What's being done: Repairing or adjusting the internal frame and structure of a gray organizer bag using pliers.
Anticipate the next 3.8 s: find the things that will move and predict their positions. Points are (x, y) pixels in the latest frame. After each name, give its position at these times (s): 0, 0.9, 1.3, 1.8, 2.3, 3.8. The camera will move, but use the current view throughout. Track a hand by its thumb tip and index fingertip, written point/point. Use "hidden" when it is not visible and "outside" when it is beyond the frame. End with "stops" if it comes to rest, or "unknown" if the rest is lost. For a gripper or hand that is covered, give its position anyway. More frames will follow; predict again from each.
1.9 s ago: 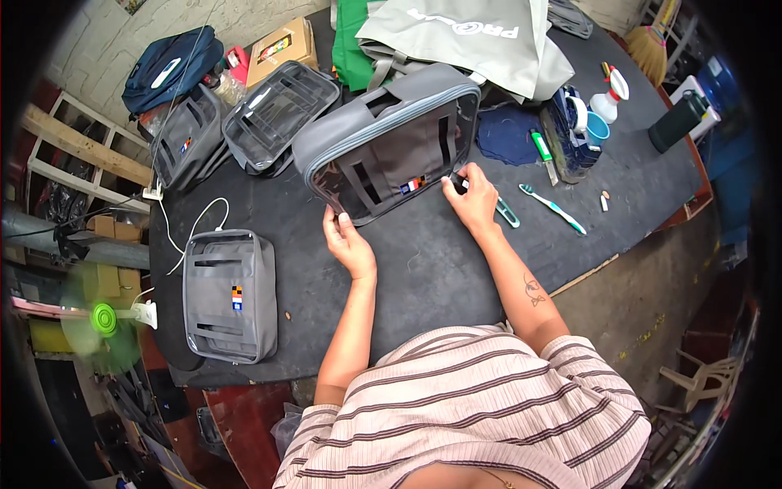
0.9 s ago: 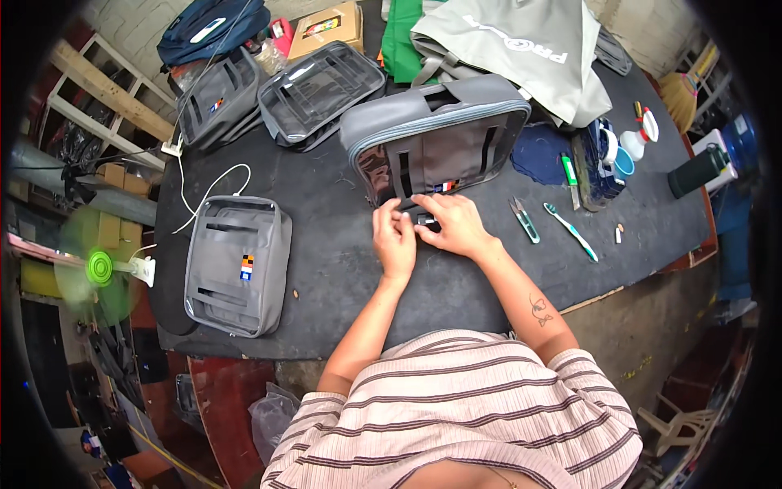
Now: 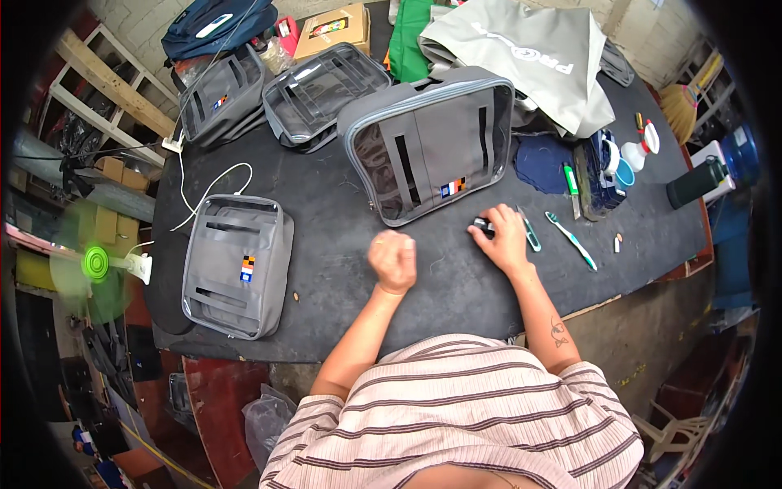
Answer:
gray organizer bag with flag patch: (428, 147) (464, 138) (466, 138) (474, 142) (471, 145) (451, 149)
black lighter: (484, 227) hidden hidden (462, 215) (463, 222) hidden
left hand: (408, 234)/(404, 239) (418, 166)/(415, 134) (429, 181)/(426, 152) (434, 186)/(436, 160) (429, 193)/(429, 169) (422, 95)/(434, 93)
right hand: (473, 230)/(485, 220) (451, 209)/(460, 186) (449, 213)/(455, 197) (463, 223)/(469, 206) (455, 227)/(471, 213) (446, 204)/(442, 195)

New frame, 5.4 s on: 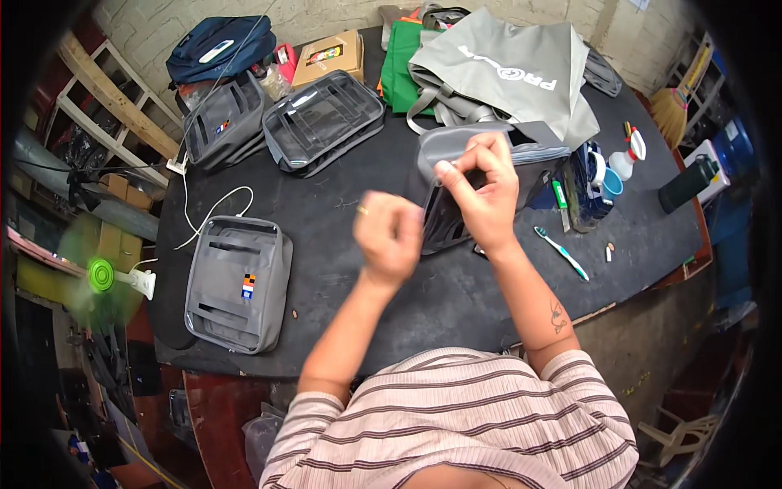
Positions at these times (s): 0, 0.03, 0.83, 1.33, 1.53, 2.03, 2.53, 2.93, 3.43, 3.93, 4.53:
gray organizer bag with flag patch: (483, 177) (480, 176) (471, 192) (467, 190) (467, 190) (469, 188) (467, 185) (469, 185) (477, 190) (469, 189) (445, 187)
left hand: (424, 197)/(412, 191) (434, 211)/(419, 203) (429, 249)/(429, 249) (431, 237)/(426, 227) (428, 230)/(419, 223) (424, 226)/(417, 228) (424, 225)/(415, 223) (427, 222)/(421, 228) (431, 208)/(451, 193) (416, 186)/(429, 177) (350, 225)/(353, 221)
right hand: (434, 172)/(452, 177) (428, 180)/(446, 183) (475, 220)/(486, 220) (479, 215)/(485, 218) (474, 204)/(481, 207) (444, 224)/(442, 213) (441, 221)/(445, 207) (434, 202)/(444, 199) (501, 195)/(483, 171) (449, 189)/(451, 172) (423, 178)/(425, 170)

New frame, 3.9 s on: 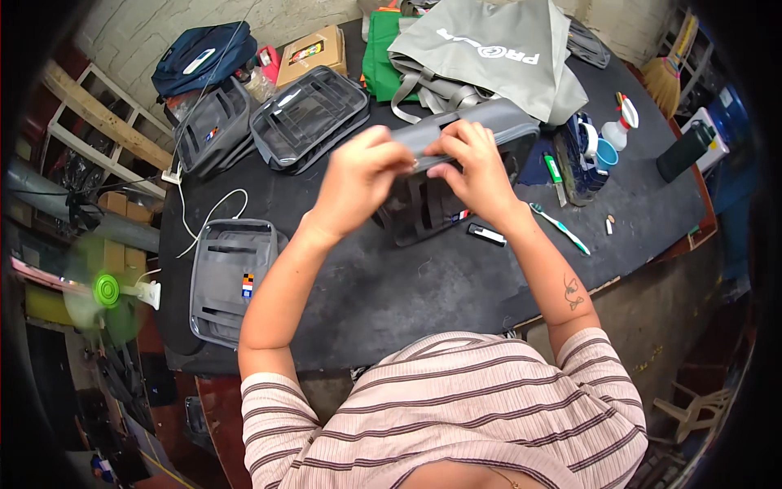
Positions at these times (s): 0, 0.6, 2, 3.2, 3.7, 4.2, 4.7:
gray organizer bag with flag patch: (452, 169) (431, 169) (416, 162) (395, 149) (382, 155) (383, 161) (382, 162)
green and white toothbrush: (560, 227) (560, 227) (560, 227) (535, 162) (451, 135) (417, 146) (417, 149)
left hand: (398, 171)/(410, 160) (342, 217)/(345, 212) (390, 121)/(383, 115) (404, 150)/(409, 160) (416, 156)/(417, 139) (416, 166)/(420, 153) (411, 168)/(416, 154)
right hand: (434, 171)/(434, 154) (406, 163)/(407, 155) (484, 224)/(485, 214) (543, 170)/(540, 167) (450, 131)/(477, 125) (424, 139)/(454, 129) (429, 139)/(459, 132)

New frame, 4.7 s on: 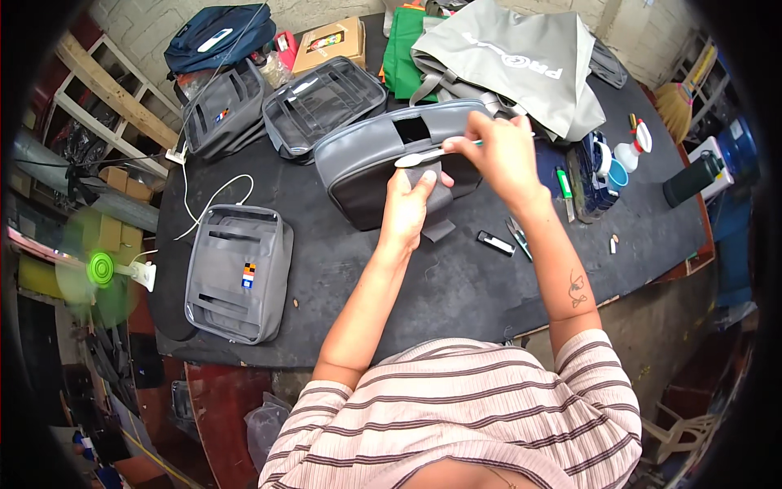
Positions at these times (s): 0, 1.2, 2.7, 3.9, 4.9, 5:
gray organizer bag with flag patch: (401, 161) (418, 202) (417, 206) (400, 196) stops
green and white toothbrush: (440, 153) (536, 243) (536, 243) (536, 243) (449, 230) (458, 218)
left hand: (430, 171)/(436, 157) (383, 156)/(417, 164) (398, 177)/(419, 181) (335, 127)/(359, 141) (408, 200)/(402, 197) (403, 203)/(398, 199)
right hand: (451, 144)/(482, 140) (432, 240)/(446, 186) (423, 256)/(423, 240) (433, 240)/(438, 206) (463, 221)/(460, 209) (464, 214)/(468, 206)

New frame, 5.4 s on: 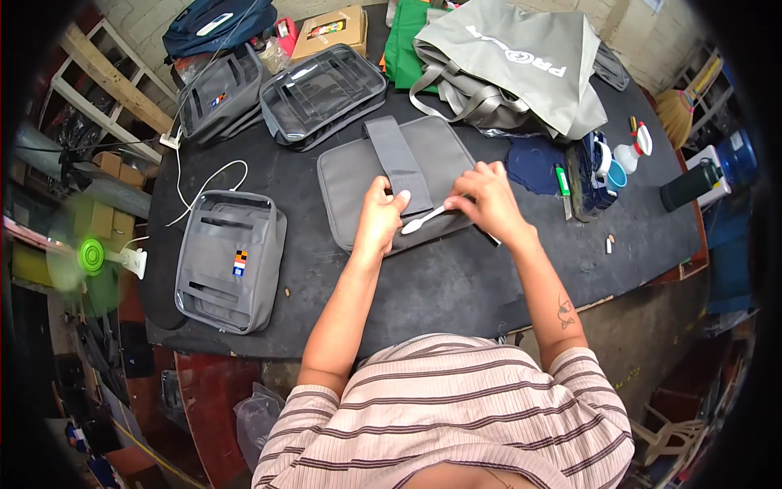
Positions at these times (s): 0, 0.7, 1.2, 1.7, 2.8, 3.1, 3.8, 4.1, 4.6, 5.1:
gray organizer bag with flag patch: (396, 181) (395, 183) (399, 172) (387, 201) (388, 212) (386, 213) (386, 213) (400, 179) (410, 178) (409, 178)
green and white toothbrush: (436, 213) (452, 204) (521, 189) (525, 196) stops
green thread snips: (520, 237) (520, 237) (520, 237) (520, 237) (520, 237) (520, 237) (521, 234) (530, 221) (474, 231) (473, 228)
left hand: (406, 192)/(401, 188) (407, 193)/(401, 189) (367, 163)/(370, 160) (324, 242)/(320, 231) (266, 368)/(269, 376) (357, 338)/(328, 315) (365, 307)/(359, 271) (416, 246)/(405, 216) (441, 238)/(430, 210) unknown
right hand: (454, 201)/(465, 199) (458, 199)/(468, 197) (529, 187)/(535, 181) (439, 213)/(463, 168) (425, 279)/(420, 274) (483, 241)/(492, 242) (532, 228)/(534, 217) (525, 240)/(533, 229) (473, 242)/(471, 224) (476, 239)/(473, 223)

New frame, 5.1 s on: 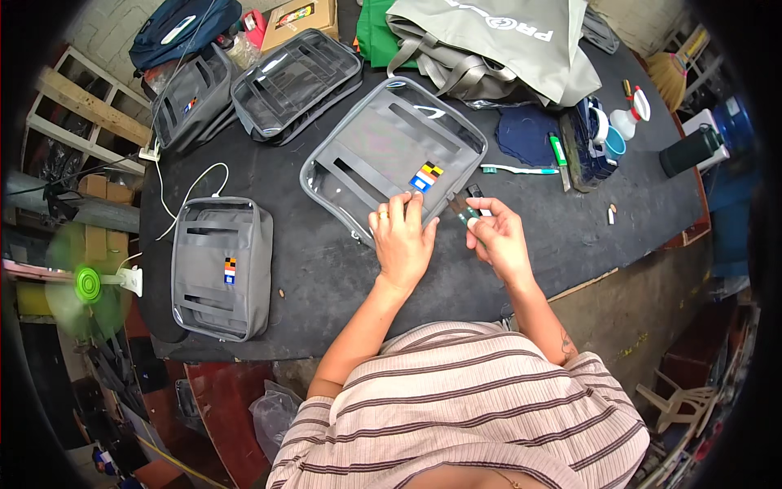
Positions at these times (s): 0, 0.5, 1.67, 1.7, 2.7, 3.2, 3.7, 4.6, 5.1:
gray organizer bag with flag patch: (394, 161) (393, 161) (396, 159) (397, 159) (188, 264) (191, 262) (182, 266) stops
black lighter: (477, 196) (477, 196) (477, 196) (477, 196) (475, 200) (480, 204) (480, 204) (494, 158) (486, 138)
green and white toothbrush: (519, 169) (519, 169) (519, 169) (519, 169) (519, 169) (519, 169) (519, 169) (522, 159) (507, 137)
green thread snips: (464, 213) (461, 219) (518, 198) (526, 197) (539, 213) (539, 213) (539, 213) (545, 190) (524, 158)
dark gray inside-out organizer bag: (297, 81) (297, 81) (297, 81) (297, 81) (297, 81) (297, 81) (292, 81) (249, 96) (261, 86)
right hand: (470, 220)/(466, 203) (463, 226)/(458, 209) (511, 205)/(508, 187) (523, 203)/(523, 186) (487, 204)/(489, 191) (506, 214)/(513, 196) (504, 213)/(507, 200) (503, 175)/(507, 151) (316, 166)/(331, 129)

